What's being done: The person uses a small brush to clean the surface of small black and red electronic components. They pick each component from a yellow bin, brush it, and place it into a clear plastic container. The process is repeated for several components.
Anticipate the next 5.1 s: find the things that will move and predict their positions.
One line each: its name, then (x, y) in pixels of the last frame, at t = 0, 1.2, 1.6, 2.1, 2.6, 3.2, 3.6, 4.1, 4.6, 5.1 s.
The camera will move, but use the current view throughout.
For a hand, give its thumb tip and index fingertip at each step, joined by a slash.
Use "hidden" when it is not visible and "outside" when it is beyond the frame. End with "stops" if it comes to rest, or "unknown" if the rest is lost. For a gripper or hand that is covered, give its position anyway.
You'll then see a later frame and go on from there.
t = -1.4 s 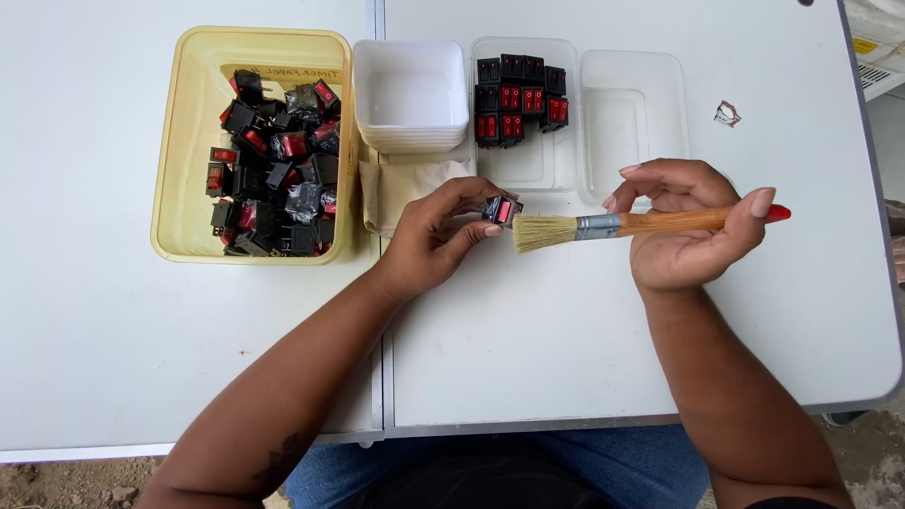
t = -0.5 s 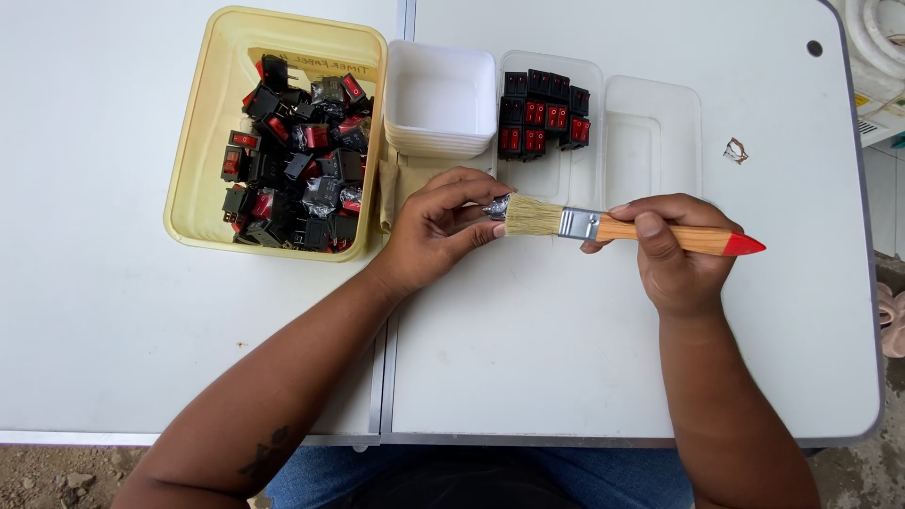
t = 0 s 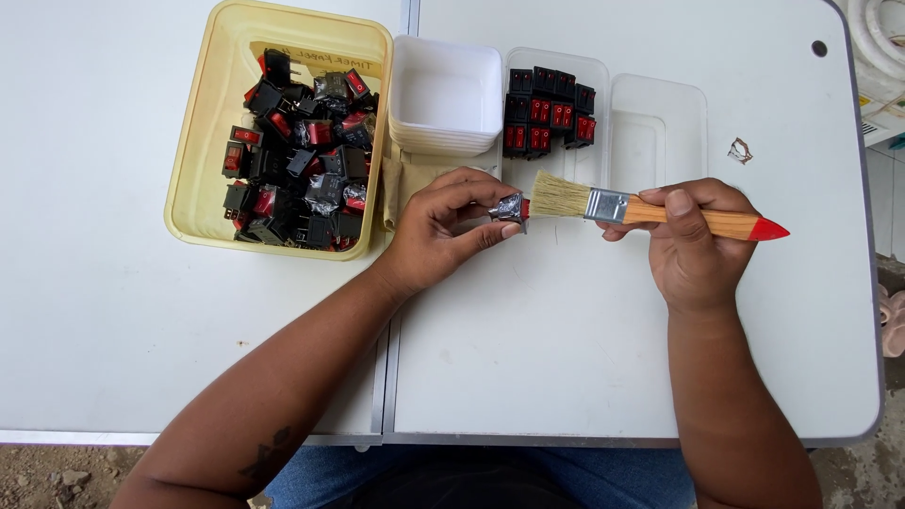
wooden paintbrush with red tip: (659, 212) (661, 256) (639, 250) (641, 265) (653, 269) (641, 233) (636, 238) (643, 270) (660, 261) (645, 232)
left hand: (512, 230)/(514, 196) (498, 217)/(504, 183) (497, 218)/(505, 188) (498, 218)/(505, 186) (496, 218)/(504, 185) (499, 219)/(506, 186) (502, 223)/(509, 188) stops
right hand: (678, 197)/(657, 205) (670, 252)/(654, 248) (615, 241)/(615, 241) (633, 255)/(624, 256) (650, 260)/(644, 262) (627, 219)/(628, 226) (621, 227)/(622, 225) (635, 266)/(627, 261) (651, 257)/(644, 252) (629, 232)/(628, 231)

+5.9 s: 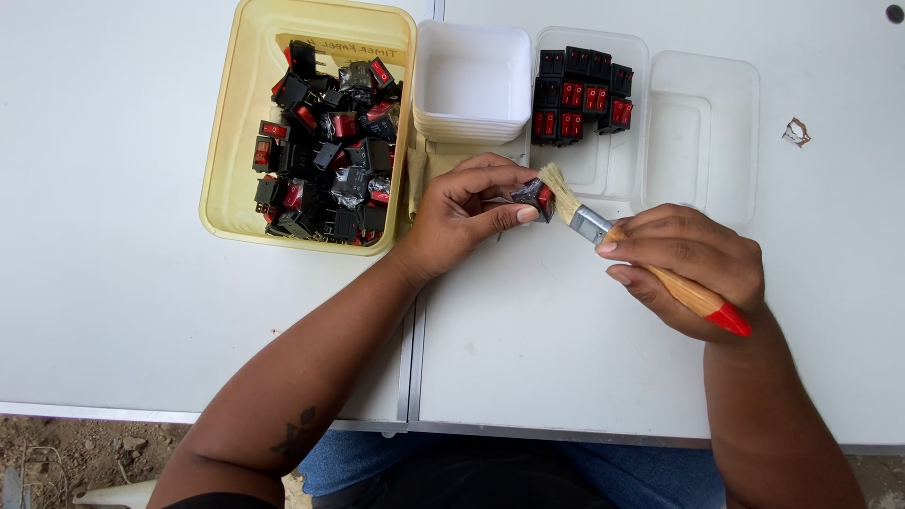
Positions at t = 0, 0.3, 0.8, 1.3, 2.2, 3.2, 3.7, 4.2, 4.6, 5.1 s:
wooden paintbrush with red tip: (641, 256) (649, 236) (659, 211) (647, 264) (642, 247) (642, 241) (677, 241) (665, 215) (668, 243) (662, 212)
black and red rocker switch: (534, 198) (531, 187) (532, 185) (525, 174) (508, 166) (513, 181) (518, 194) stops
left hand: (529, 214)/(534, 177) (523, 204)/(529, 169) (525, 203)/(528, 167) (519, 190)/(520, 156) (502, 170)/(501, 136) (513, 189)/(480, 199) (516, 195)/(491, 212) (517, 199)/(486, 217) stops
right hand: (612, 267)/(613, 250) (621, 238)/(623, 217) (637, 222)/(644, 204) (635, 273)/(639, 248) (629, 248)/(629, 226) (623, 236)/(632, 225) (665, 242)/(663, 226) (649, 211)/(649, 198) (656, 243)/(652, 224) (644, 207)/(644, 194)

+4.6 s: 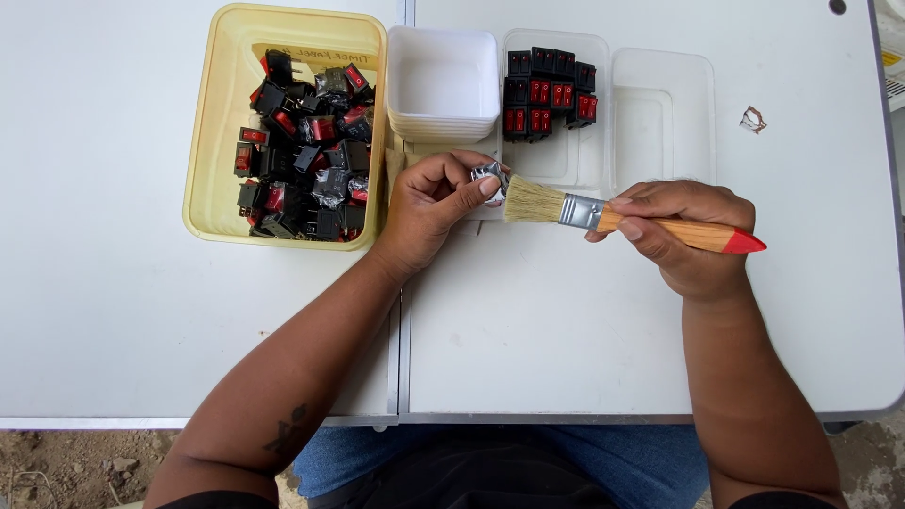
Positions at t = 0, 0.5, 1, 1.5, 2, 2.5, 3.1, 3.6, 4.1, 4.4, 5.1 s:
wooden paintbrush with red tip: (635, 223) (629, 195) (632, 245) (656, 181) (642, 194) (620, 215) (608, 241) (587, 271) (616, 219) (584, 267) (652, 269)
left hand: (488, 184)/(461, 204) (490, 186)/(462, 201) (488, 181)/(459, 198) (500, 196)/(470, 210) (503, 202)/(499, 161) (500, 199)/(483, 170) (499, 202)/(498, 186) (507, 196)/(498, 177) (503, 193)/(496, 179) (508, 198)/(497, 179) (485, 204)/(499, 181)
right hand: (624, 224)/(620, 206) (612, 191)/(611, 179) (624, 244)/(616, 235) (651, 164)/(639, 165) (634, 183)/(628, 179) (603, 211)/(602, 198) (588, 237)/(595, 228) (565, 272)/(563, 260) (596, 216)/(597, 203) (565, 267)/(562, 257) (635, 236)/(633, 246)

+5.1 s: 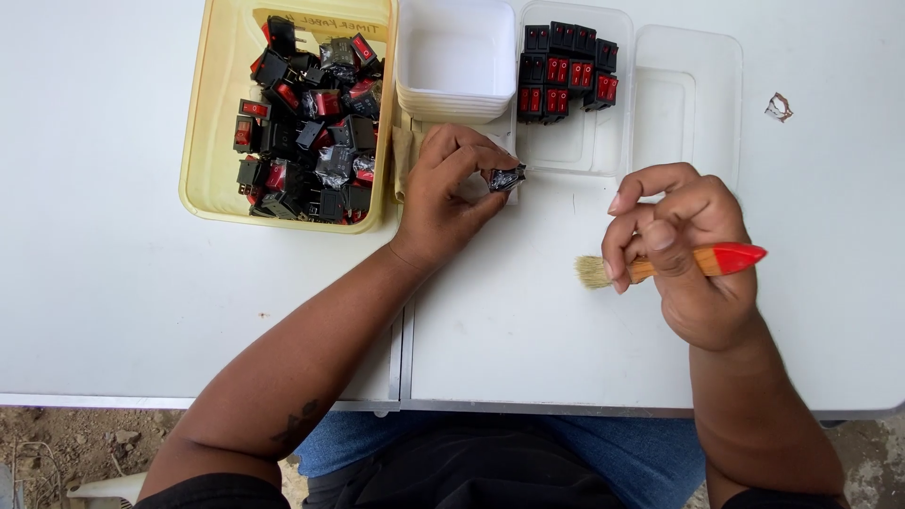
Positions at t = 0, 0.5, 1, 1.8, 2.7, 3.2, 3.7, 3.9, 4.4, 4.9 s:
wooden paintbrush with red tip: (670, 263) (577, 231) (684, 207) (624, 233) (700, 83) (809, 86) (766, 120) (768, 114) (904, 161) outside
black and red rocker switch: (505, 178) (534, 219) (618, 183) (555, 198) (647, 62) stops
left hand: (494, 189)/(511, 165) (543, 215)/(554, 168) (551, 229)/(566, 187) (542, 217)/(552, 188) (521, 201)/(536, 197) (520, 201)/(535, 191) (522, 202)/(538, 194) (524, 208)/(540, 200) (560, 243)/(569, 244) (304, 138)/(308, 80)
right hand: (655, 227)/(651, 238) (525, 242)/(549, 188) (610, 205)/(626, 157) (552, 231)/(573, 194) (637, 85)/(647, 52) (743, 66)/(777, 48) (729, 110)/(747, 80) (735, 106)/(741, 86) outside/(895, 100) outside/(904, 95)

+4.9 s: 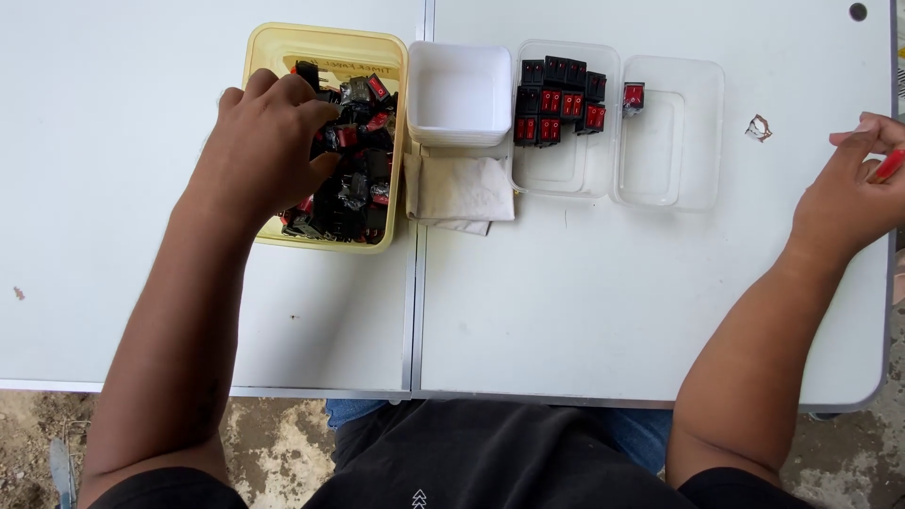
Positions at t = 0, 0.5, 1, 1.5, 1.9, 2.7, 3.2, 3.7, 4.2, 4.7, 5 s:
wooden paintbrush with red tip: (873, 178) (843, 182) (878, 191) (713, 297) (635, 280) (610, 309) (583, 291) (619, 283) (563, 311) (595, 301) (610, 289)
black and red rocker switch: (341, 136) (343, 140) (330, 93) (527, 235) (519, 227) (513, 214) (507, 211) (508, 212) (505, 207) (510, 226) (512, 215)
left hand: (329, 163)/(332, 114) (333, 153)/(320, 137) (324, 104)/(319, 72) (498, 237)/(516, 219) (514, 250)/(506, 208) (498, 233)/(502, 197) (503, 231)/(498, 193) (501, 233)/(493, 196) (500, 226)/(491, 190) (484, 223)/(498, 208) (483, 216)/(508, 202)
right hand: (873, 129)/(861, 126) (844, 126)/(836, 122) outside/(874, 158) (785, 335)/(699, 271) (667, 289)/(624, 271) (656, 318)/(609, 303) (614, 307)/(582, 292) (659, 308)/(623, 282) (580, 343)/(561, 313) (630, 321)/(589, 300) (662, 303)/(616, 291)

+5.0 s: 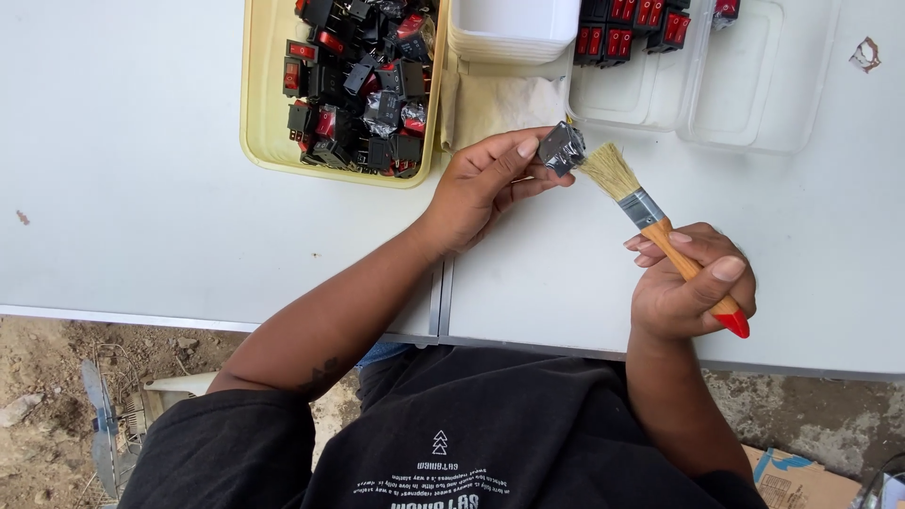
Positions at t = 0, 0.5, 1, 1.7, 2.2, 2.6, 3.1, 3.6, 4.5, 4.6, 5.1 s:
wooden paintbrush with red tip: (667, 240) (652, 237) (670, 218) (659, 257) (701, 227) (696, 269) (678, 268) (655, 298) (653, 316) (680, 280) (677, 284)
black and red rocker switch: (561, 148) (568, 161) (559, 151) (561, 162) (576, 177) (583, 188) (582, 180) (579, 177) (580, 192) stops
left hand: (527, 148)/(557, 133) (555, 178)/(571, 154) (547, 162)/(554, 132) (545, 178)/(554, 142) (562, 199)/(564, 168) (564, 204)/(581, 176) (566, 207)/(569, 171) (561, 204)/(569, 163) (564, 218)/(577, 178) stops
right hand: (732, 260)/(673, 243) (701, 255)/(656, 237) (716, 241)/(676, 217) (725, 254)/(668, 259) (775, 224)/(706, 227) (773, 273)/(707, 272) (761, 272)/(693, 269) (728, 323)/(672, 296) (702, 359)/(670, 324) (732, 298)/(690, 280) (698, 315)/(682, 291)

